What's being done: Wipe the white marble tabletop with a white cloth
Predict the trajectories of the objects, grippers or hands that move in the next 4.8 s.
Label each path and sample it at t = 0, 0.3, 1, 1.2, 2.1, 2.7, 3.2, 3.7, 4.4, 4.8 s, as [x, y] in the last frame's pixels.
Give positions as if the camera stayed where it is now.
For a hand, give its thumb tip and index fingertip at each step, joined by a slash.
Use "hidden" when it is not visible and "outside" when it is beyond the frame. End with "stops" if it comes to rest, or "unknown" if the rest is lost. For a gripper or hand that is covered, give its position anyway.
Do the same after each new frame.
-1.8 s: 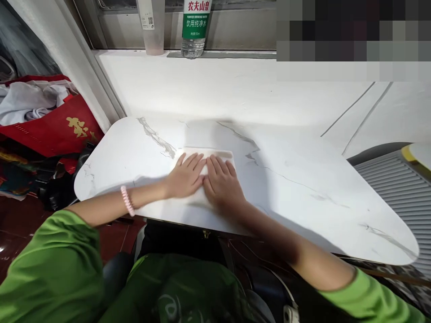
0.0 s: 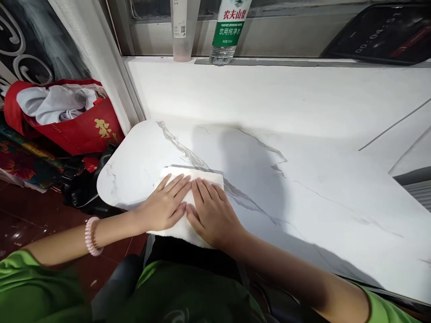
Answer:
white folded cloth: [189, 203] [182, 172] [185, 134] [180, 142] [137, 162] [162, 126] [168, 167] [185, 164] [194, 137] [218, 187]
left hand: [186, 203]/[193, 184] [179, 170]/[182, 158] [182, 131]/[186, 125] [178, 139]/[183, 132] [134, 159]/[142, 148] [161, 122]/[167, 119] [167, 164]/[172, 154] [182, 161]/[189, 152] [192, 134]/[196, 127] [217, 183]/[221, 170]
right hand: [189, 204]/[191, 182] [183, 172]/[184, 157] [186, 133]/[187, 125] [180, 142]/[184, 131] [137, 162]/[142, 148] [163, 124]/[165, 120] [169, 167]/[171, 152] [186, 166]/[187, 152] [197, 136]/[196, 128] [220, 187]/[220, 169]

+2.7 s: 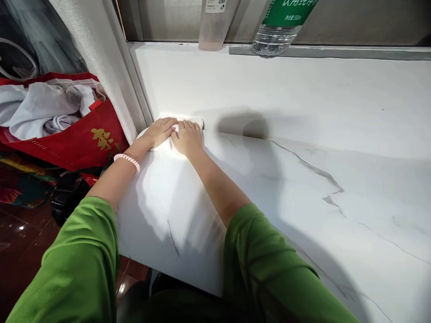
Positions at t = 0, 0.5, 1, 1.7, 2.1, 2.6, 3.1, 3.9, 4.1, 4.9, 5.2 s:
white folded cloth: [174, 134] [186, 194] [208, 191] [217, 151] [257, 232] [273, 187] [270, 163] [329, 229] [316, 175] [357, 223] outside
left hand: [173, 129]/[180, 124] [186, 192]/[189, 175] [206, 189]/[213, 173] [214, 147]/[218, 138] [258, 228]/[260, 205] [273, 184]/[275, 166] [269, 159]/[273, 147] [336, 225]/[336, 200] [319, 172]/[319, 157] [374, 220]/[359, 192] outside
right hand: [176, 132]/[178, 126] [188, 198]/[190, 174] [210, 194]/[209, 172] [222, 151]/[219, 138] [264, 235]/[259, 204] [280, 188]/[268, 168] [276, 163]/[268, 146] [344, 231]/[326, 198] [327, 177]/[313, 157] [380, 223]/[353, 192] outside

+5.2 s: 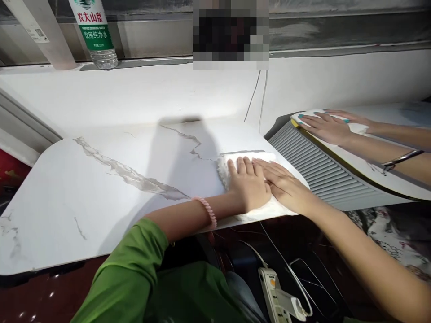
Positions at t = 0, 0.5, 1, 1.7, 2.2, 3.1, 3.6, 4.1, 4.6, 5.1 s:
white folded cloth: [260, 184] [240, 145] [227, 129] [228, 179] [215, 154] [202, 157] [186, 187] [172, 137] [171, 145] [159, 215]
left hand: [263, 179]/[251, 161] [241, 142]/[238, 132] [229, 124]/[228, 118] [232, 175]/[228, 161] [216, 150]/[215, 141] [202, 154]/[203, 143] [186, 182]/[189, 167] [168, 134]/[171, 126] [168, 143]/[169, 134] [157, 212]/[161, 190]
right hand: [263, 180]/[246, 163] [246, 143]/[234, 134] [233, 125]/[226, 117] [234, 177]/[226, 158] [220, 152]/[213, 142] [205, 154]/[200, 141] [190, 183]/[184, 164] [174, 134]/[171, 126] [173, 144]/[171, 133] [161, 213]/[158, 190]

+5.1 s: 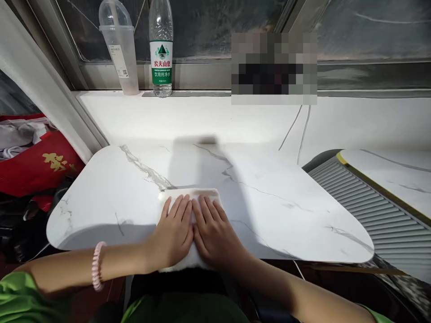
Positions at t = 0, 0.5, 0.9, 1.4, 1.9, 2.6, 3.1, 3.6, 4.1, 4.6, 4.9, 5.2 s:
white folded cloth: [191, 226] [176, 162] [176, 152] [166, 215] [157, 174] [154, 166] [89, 216] [107, 174] [122, 156] [127, 183] [135, 220] [146, 195]
left hand: [190, 222]/[195, 202] [172, 159]/[176, 152] [173, 149]/[176, 143] [164, 211]/[169, 193] [154, 173]/[158, 163] [150, 165]/[155, 156] [85, 215]/[96, 197] [103, 175]/[110, 165] [120, 154]/[127, 147] [122, 183]/[127, 171] [131, 220]/[136, 200] [142, 198]/[146, 182]
right hand: [194, 224]/[192, 201] [178, 160]/[175, 153] [178, 150]/[176, 145] [169, 214]/[167, 192] [159, 174]/[156, 162] [155, 165]/[154, 156] [85, 218]/[94, 194] [106, 174]/[109, 166] [124, 153]/[125, 149] [127, 180]/[127, 170] [136, 217]/[133, 198] [147, 194]/[145, 181]

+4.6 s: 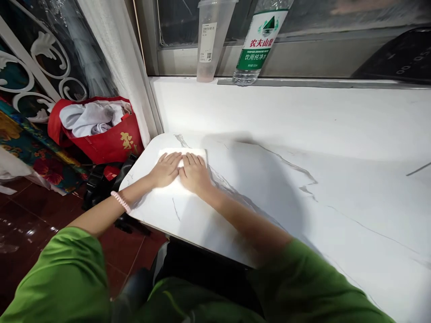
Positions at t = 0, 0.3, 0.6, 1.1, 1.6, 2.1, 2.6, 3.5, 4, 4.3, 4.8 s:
white folded cloth: [181, 170] [190, 208] [201, 186] [213, 145] [221, 161] [260, 233] [258, 153] [398, 280] outside [398, 186] [379, 174]
left hand: [177, 169]/[183, 158] [189, 207]/[192, 189] [198, 188]/[202, 173] [210, 145]/[214, 136] [219, 160]/[223, 150] [265, 233]/[266, 208] [256, 150]/[261, 142] outside/[402, 244] outside [418, 187]/[407, 171] [395, 171]/[385, 158]
right hand: [183, 167]/[183, 156] [193, 206]/[190, 187] [204, 186]/[201, 172] [217, 144]/[213, 140] [226, 160]/[222, 150] [267, 232]/[258, 204] [263, 151]/[258, 143] [428, 280]/[391, 243] outside/[426, 209] [421, 184]/[399, 168] [399, 170]/[386, 158]

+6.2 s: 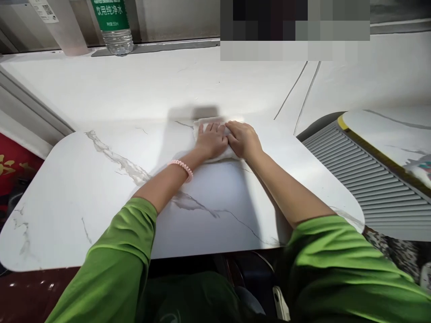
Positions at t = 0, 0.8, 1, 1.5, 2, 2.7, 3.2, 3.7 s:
white folded cloth: [222, 138] [219, 156] [214, 191] [200, 183] [187, 133] [182, 184] [155, 169] [152, 136]
left hand: [224, 136]/[223, 126] [218, 154]/[219, 141] [216, 191]/[217, 172] [198, 181]/[201, 163] [184, 126]/[189, 118] [180, 182]/[183, 164] [149, 167]/[155, 153] [145, 132]/[152, 124]
right hand: [229, 133]/[222, 126] [225, 153]/[222, 139] [220, 188]/[219, 168] [205, 179]/[201, 162] [190, 126]/[187, 120] [185, 181]/[184, 162] [157, 166]/[157, 153] [153, 132]/[152, 127]

